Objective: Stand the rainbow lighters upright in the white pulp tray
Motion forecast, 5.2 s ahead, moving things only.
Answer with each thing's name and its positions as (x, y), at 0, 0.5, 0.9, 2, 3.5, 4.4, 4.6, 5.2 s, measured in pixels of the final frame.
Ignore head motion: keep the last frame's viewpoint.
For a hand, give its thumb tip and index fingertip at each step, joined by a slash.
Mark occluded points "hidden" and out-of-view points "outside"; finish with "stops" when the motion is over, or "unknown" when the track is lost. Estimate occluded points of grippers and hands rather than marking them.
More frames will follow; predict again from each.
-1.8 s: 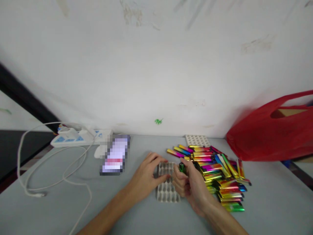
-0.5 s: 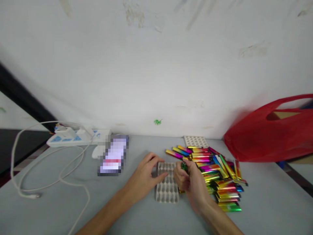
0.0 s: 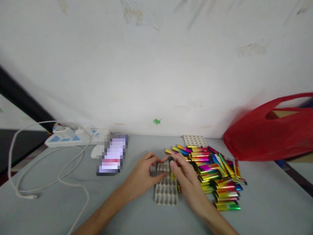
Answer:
green and gold lighter: (172, 166) (162, 168) (158, 166) stops
green and gold lighter: hidden hidden hidden (182, 170) (177, 161) (181, 165) (182, 165) (177, 165)
right hand: (171, 163)/(166, 158) (162, 171)/(158, 165) (169, 169)/(163, 158) (182, 170)/(182, 167) (173, 161)/(174, 163) (179, 155)/(183, 175) (180, 155)/(184, 175) (176, 158)/(170, 162)

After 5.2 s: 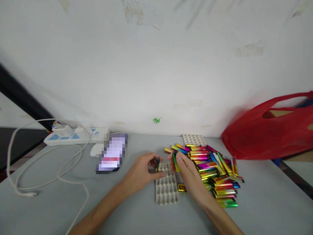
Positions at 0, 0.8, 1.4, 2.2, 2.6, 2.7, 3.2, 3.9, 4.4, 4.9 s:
green and gold lighter: (176, 163) (165, 164) (162, 164) stops
silver and gold lighter: (183, 188) (183, 188) (183, 187) (176, 164) (174, 163) (176, 163) (183, 163) (181, 162) (183, 163) (178, 160)
left hand: (165, 175)/(163, 164) (164, 172)/(161, 169) (164, 171)/(159, 170) (163, 169)/(156, 169) (162, 169)/(156, 169) (163, 169)/(157, 169) (163, 169)/(158, 168) (162, 170)/(157, 169) (162, 170)/(158, 169) (165, 172)/(160, 172)
right hand: (175, 156)/(169, 160) (165, 167)/(161, 162) (183, 186)/(177, 179) (177, 154)/(178, 155) (172, 160)/(168, 159) (171, 163)/(172, 164) (184, 150)/(180, 170) (179, 153)/(181, 172) (180, 154)/(183, 172) (181, 152)/(172, 156)

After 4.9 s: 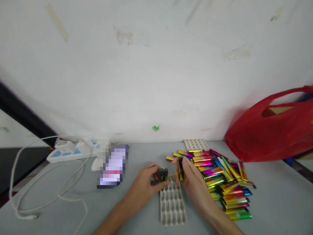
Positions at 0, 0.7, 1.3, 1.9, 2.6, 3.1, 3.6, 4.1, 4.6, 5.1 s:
silver and gold lighter: (180, 168) (173, 171) (169, 176) (166, 174) stops
magenta and gold lighter: (172, 159) (172, 159) (172, 159) (173, 167) (176, 165) (183, 167) (182, 174) (183, 173) stops
right hand: (183, 160)/(174, 164) (172, 170)/(169, 162) (170, 177)/(164, 170) (179, 171)/(172, 166) (176, 167)/(173, 159) (182, 161)/(181, 164) (180, 163)/(175, 177) (177, 165)/(178, 181) (183, 164)/(189, 185) (183, 164)/(187, 187)

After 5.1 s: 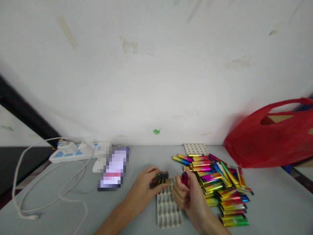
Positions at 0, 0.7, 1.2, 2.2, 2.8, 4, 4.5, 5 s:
magenta and gold lighter: (185, 179) (186, 177) (183, 174) (174, 180) stops
blue and gold lighter: (181, 161) (181, 161) (181, 161) (181, 160) (175, 171) (189, 181) stops
white pulp tray: (168, 202) (170, 202) (170, 203) (171, 207) (171, 209) (170, 207) stops
right hand: (183, 169)/(187, 192) (185, 169)/(188, 189) (184, 168)/(179, 165) (187, 170)/(180, 162) (185, 176)/(173, 167) (183, 167)/(176, 167) (178, 171)/(174, 174) (184, 168)/(190, 193)

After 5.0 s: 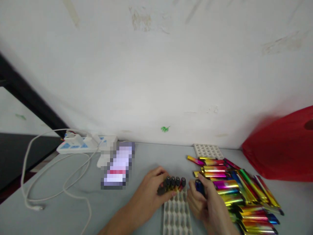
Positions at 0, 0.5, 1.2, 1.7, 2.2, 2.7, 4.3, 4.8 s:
blue and gold lighter: (200, 187) (197, 182) (195, 183) (201, 175) (203, 185) (201, 184) hidden hidden
right hand: (196, 173)/(202, 201) (197, 170)/(189, 188) (199, 169)/(189, 181) (199, 169)/(190, 167) (198, 172)/(200, 197) (200, 170)/(199, 194) unknown

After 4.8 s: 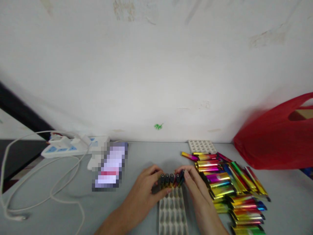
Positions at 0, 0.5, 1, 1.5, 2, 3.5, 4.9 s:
magenta and gold lighter: (190, 156) (190, 156) (187, 156) (180, 151) (197, 170) (196, 181) (186, 195)
left hand: (170, 189)/(169, 185) (170, 189)/(168, 186) (167, 187)/(166, 184) (167, 186)/(165, 184) (165, 190)/(167, 175) (165, 188)/(166, 177) (167, 211)/(160, 192)

